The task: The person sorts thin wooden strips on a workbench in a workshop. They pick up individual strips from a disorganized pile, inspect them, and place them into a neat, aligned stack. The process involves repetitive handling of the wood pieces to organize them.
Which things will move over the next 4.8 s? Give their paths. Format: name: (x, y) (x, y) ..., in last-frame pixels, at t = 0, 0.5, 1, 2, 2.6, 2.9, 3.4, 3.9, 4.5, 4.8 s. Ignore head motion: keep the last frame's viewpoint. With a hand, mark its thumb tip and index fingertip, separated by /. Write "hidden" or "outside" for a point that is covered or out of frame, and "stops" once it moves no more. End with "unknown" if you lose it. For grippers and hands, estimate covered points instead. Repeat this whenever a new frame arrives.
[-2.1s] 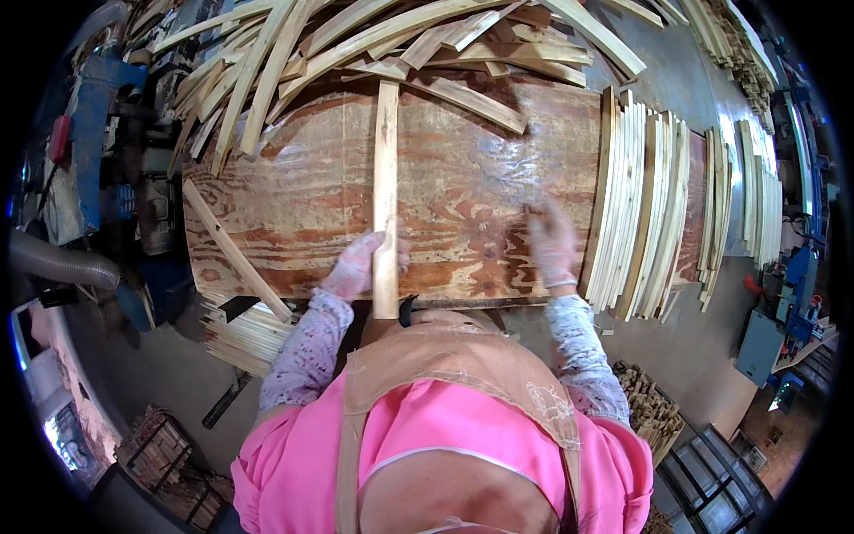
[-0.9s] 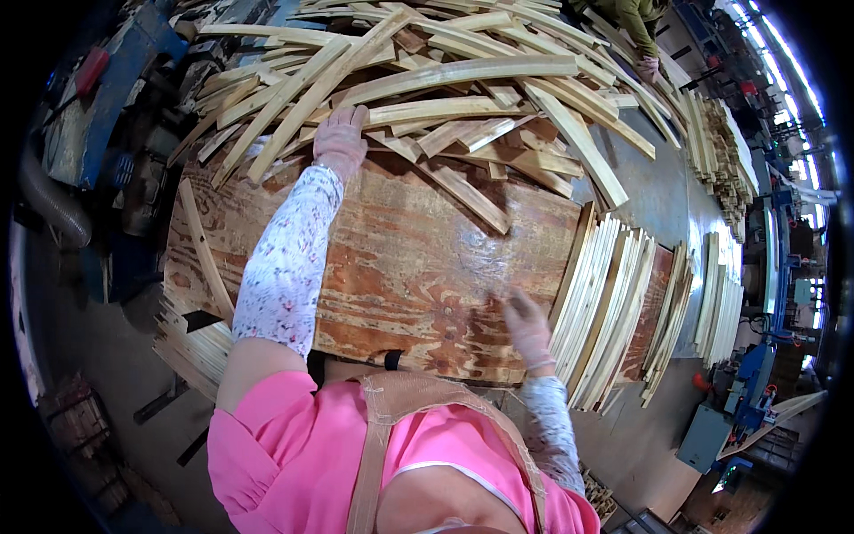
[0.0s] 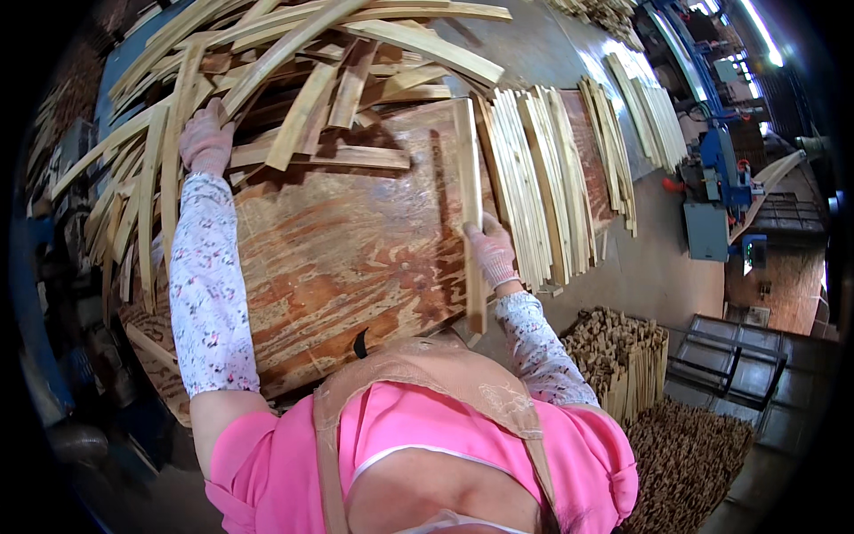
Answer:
tan wooden strip: (471, 214) (496, 190) (496, 190) hidden hidden hidden hidden hidden hidden hidden
long pale wooden strip: (294, 44) (387, 150) (481, 190) (544, 208) (544, 208) (544, 208) hidden hidden hidden hidden
wide yellowish wooden strip: (302, 115) (302, 115) (320, 104) (615, 135) (613, 148) stops
brown-streaked wooden strip: (352, 84) (352, 84) (352, 84) (366, 84) (465, 169) (505, 203) (503, 180) (517, 210) (517, 210) hidden
pinkish wooden strip: (319, 117) (319, 117) (319, 117) (319, 117) (319, 117) (329, 98) (374, 125) (378, 191) (448, 192) (466, 184)
left hand: (236, 122)/(223, 101) (390, 235)/(377, 227) (317, 149)/(294, 137) (364, 124)/(344, 88) (433, 263)/(417, 246) (327, 140)/(299, 114) (363, 196)/(341, 183) (369, 299)/(343, 270) (434, 293)/(412, 256) (391, 220)/(372, 204)
right hand: (467, 224)/(473, 214) (409, 205)/(413, 180) (494, 236)/(507, 219) (620, 185)/(633, 176) (421, 186)/(412, 189) (453, 214)/(450, 201) (469, 241)/(486, 219) (483, 244)/(495, 223) (431, 215)/(433, 204) (470, 249)/(482, 224)

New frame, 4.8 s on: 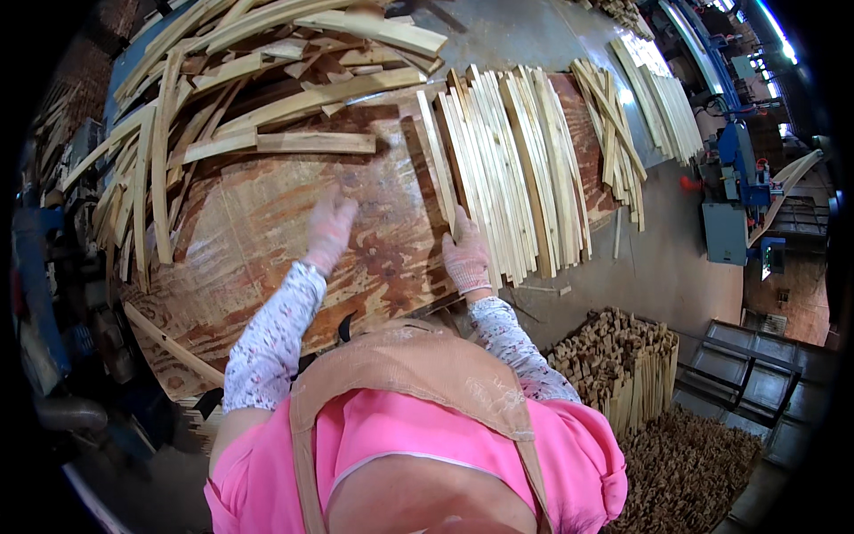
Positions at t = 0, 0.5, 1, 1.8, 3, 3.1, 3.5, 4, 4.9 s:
pinkish wooden strip: (438, 167) (561, 141) (563, 168) (563, 168) hidden hidden hidden hidden hidden
cream wooden strip: (318, 97) (318, 97) (331, 94) (377, 212) (562, 152) (565, 165) stops
knotty pinkish wooden strip: (314, 143) (314, 143) (314, 143) (314, 143) (437, 207) (440, 208) (445, 202) (454, 185) (434, 190)
left hand: (357, 205)/(342, 190) (355, 189)/(342, 174) (297, 119)/(296, 87) (383, 208)/(394, 198) (445, 243)/(425, 229) (448, 240)/(440, 235) (461, 240)/(456, 244) (469, 217)/(454, 229) (209, 175)/(185, 176)
right hand: (445, 235)/(459, 209) (556, 187)/(576, 170) (482, 217)/(497, 196) (403, 258)/(403, 251) (543, 197)/(565, 180) (520, 217)/(538, 199) (485, 242)/(495, 226) (460, 239)/(471, 209) (481, 237)/(482, 209)

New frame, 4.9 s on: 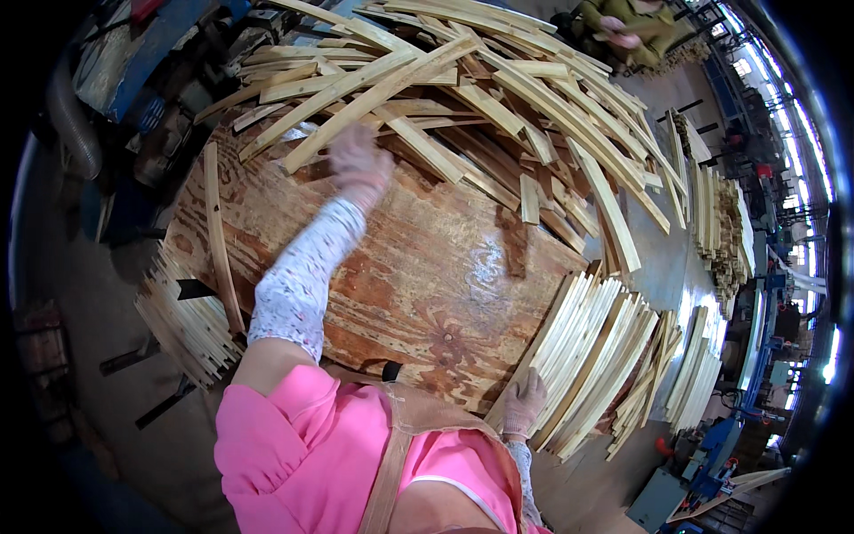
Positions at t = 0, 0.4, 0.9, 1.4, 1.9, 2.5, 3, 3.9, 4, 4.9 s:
long beige wooden strip: (378, 96) (402, 178) (525, 297) hidden hidden hidden hidden hidden hidden hidden
long knotty pale wooden strip: (326, 99) (326, 99) (326, 100) (326, 232) (294, 220) (167, 299) (191, 288) hidden hidden hidden
orange-brown wooden strip: (251, 89) (251, 89) (251, 89) (251, 89) (251, 89) (251, 89) (251, 89) (270, 96) (270, 91) (362, 168)
left hand: (397, 155)/(378, 130) (394, 244)/(396, 229) (300, 129)/(287, 107) (306, 212)/(310, 199) (294, 279)/(292, 262) (198, 331)/(195, 333) (221, 311)/(225, 310) (263, 96)/(266, 83) (264, 94)/(265, 81) (373, 139)/(363, 134)
right hand: (517, 388)/(536, 371) (483, 323)/(497, 308) (495, 359)/(512, 350) (461, 283)/(492, 255) (320, 276)/(312, 265) (273, 288)/(264, 262) (273, 293)/(262, 282) (320, 246)/(319, 223) (319, 246)/(319, 222) (333, 254)/(358, 217)

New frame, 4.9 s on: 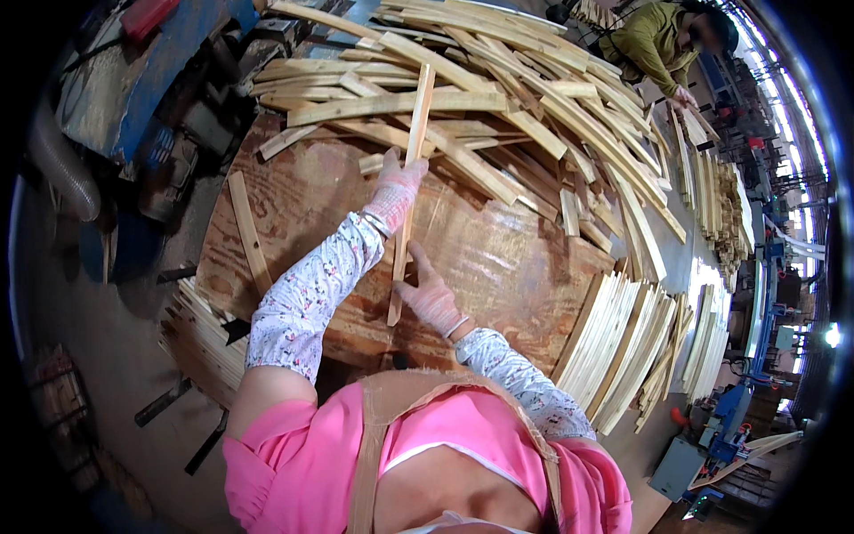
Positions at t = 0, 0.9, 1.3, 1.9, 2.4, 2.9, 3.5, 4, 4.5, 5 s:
orange-brown wooden strip: (410, 191) (401, 244) (402, 241) (378, 277) (293, 210) (413, 202) (306, 246) (363, 232) (248, 225) (241, 238)
tan wooden strip with dark knot: (248, 238) (248, 238) (248, 238) (248, 238) (248, 238) (250, 244) (321, 307) (334, 220) (240, 228) (231, 240)
left hand: (420, 162)/(403, 154) (387, 198)/(380, 204) (384, 197)/(385, 201) (344, 262)/(329, 219) (300, 293)/(278, 292) (302, 273)/(266, 263) (293, 320)/(308, 294) (375, 248)/(374, 243) (263, 267)/(235, 260) (343, 127)/(343, 95)
right hand: (397, 284)/(414, 242) (417, 309)/(409, 293) (426, 314)/(415, 296) (444, 327)/(443, 323) (474, 244)/(477, 224) (399, 244)/(406, 245) (360, 312)/(363, 269) (373, 265)/(385, 242) (394, 318)/(394, 297) (423, 281)/(425, 252)

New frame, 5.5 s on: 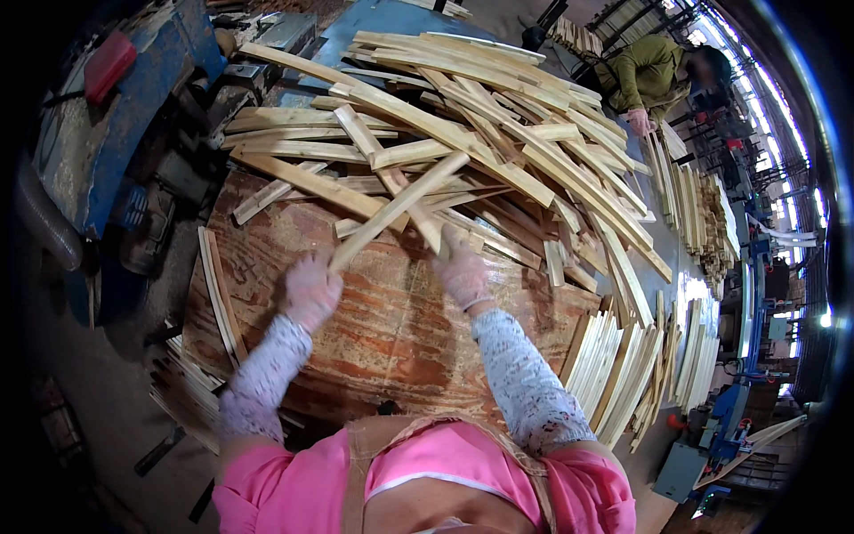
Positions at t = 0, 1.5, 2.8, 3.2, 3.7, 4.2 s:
pale yellow wooden strip: (398, 211) (363, 273) (466, 399) (521, 414) (562, 389) (587, 404)
whitish wooden strip: (390, 176) (640, 294) (478, 382) (535, 398) (568, 386) (586, 402)
orange-tan wooden strip: (318, 186) (318, 186) (387, 312) (307, 241) (501, 377) hidden
left hand: (332, 274)/(327, 257) (381, 277)/(375, 274) (387, 313)/(404, 304) (306, 223)/(315, 222) (474, 357)/(465, 350) (549, 337)/(547, 328)
right hand: (439, 260)/(451, 230) (578, 394)/(590, 373) (475, 443)/(480, 412) (500, 459)/(511, 440) (521, 426)/(540, 419) (523, 427)/(549, 409)

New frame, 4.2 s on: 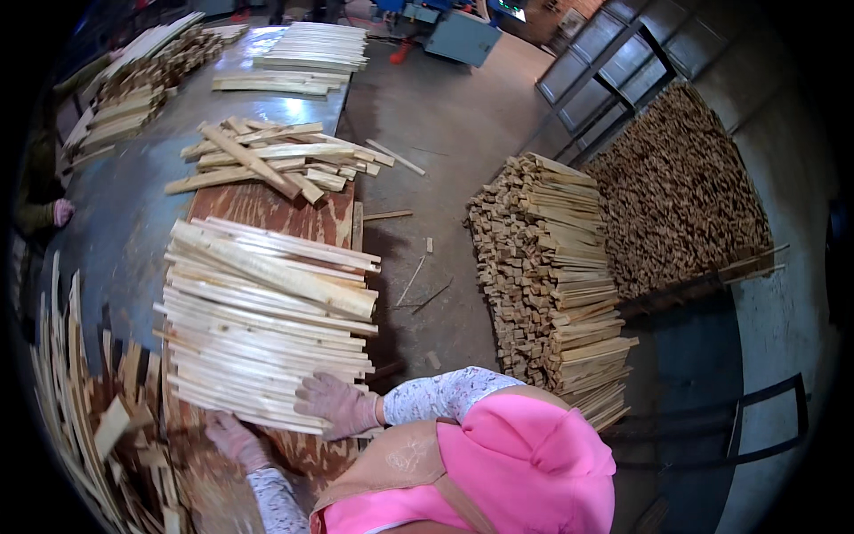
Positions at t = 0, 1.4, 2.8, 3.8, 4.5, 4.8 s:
orange-tan wooden strip: hidden (217, 333) (257, 468) outside hidden hidden
left hand: (220, 414)/(215, 408) (273, 401)/(246, 405) (249, 465)/(254, 453) outside outside outside
right hand: (325, 435)/(297, 401) (301, 380)/(296, 336) (306, 485)/(301, 477) unknown

